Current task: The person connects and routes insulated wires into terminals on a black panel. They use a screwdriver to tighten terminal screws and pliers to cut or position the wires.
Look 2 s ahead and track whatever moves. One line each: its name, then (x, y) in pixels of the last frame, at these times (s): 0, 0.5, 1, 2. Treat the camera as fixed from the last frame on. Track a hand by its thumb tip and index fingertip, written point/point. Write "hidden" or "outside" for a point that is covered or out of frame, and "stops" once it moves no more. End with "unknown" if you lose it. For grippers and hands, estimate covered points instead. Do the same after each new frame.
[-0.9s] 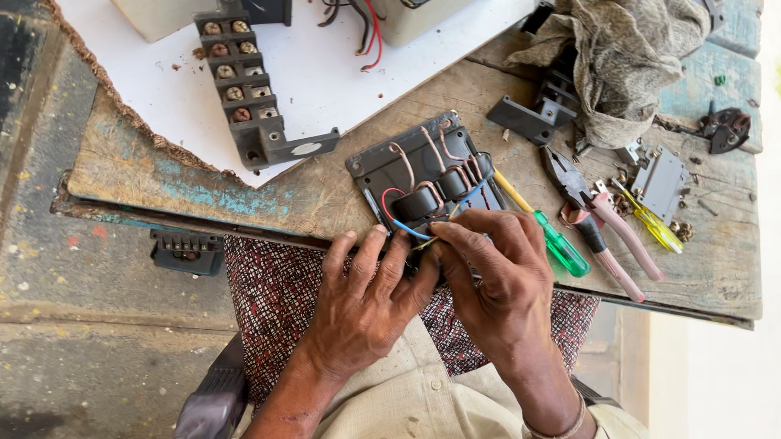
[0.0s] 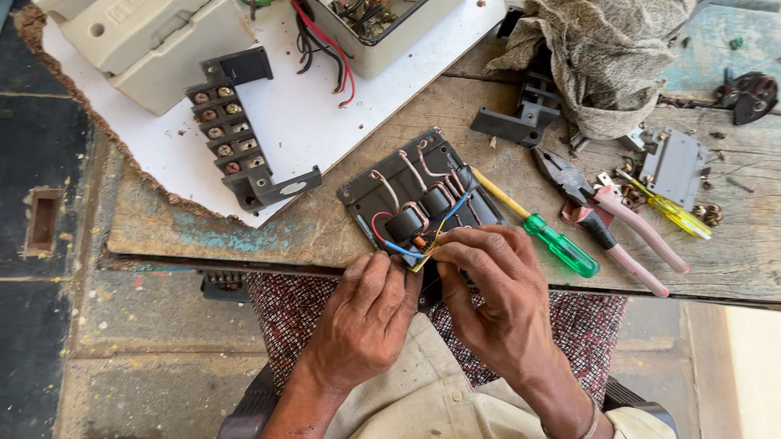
black panel with coils and wires: (419, 213) (431, 216) (449, 163) (389, 125)
left hand: (409, 294)/(411, 268) (404, 279)/(409, 242) (376, 220)/(397, 180) (350, 186)/(347, 206)
right hand: (441, 268)/(439, 248) (538, 258)/(542, 250) (462, 255)/(461, 234) (370, 196)/(369, 180)

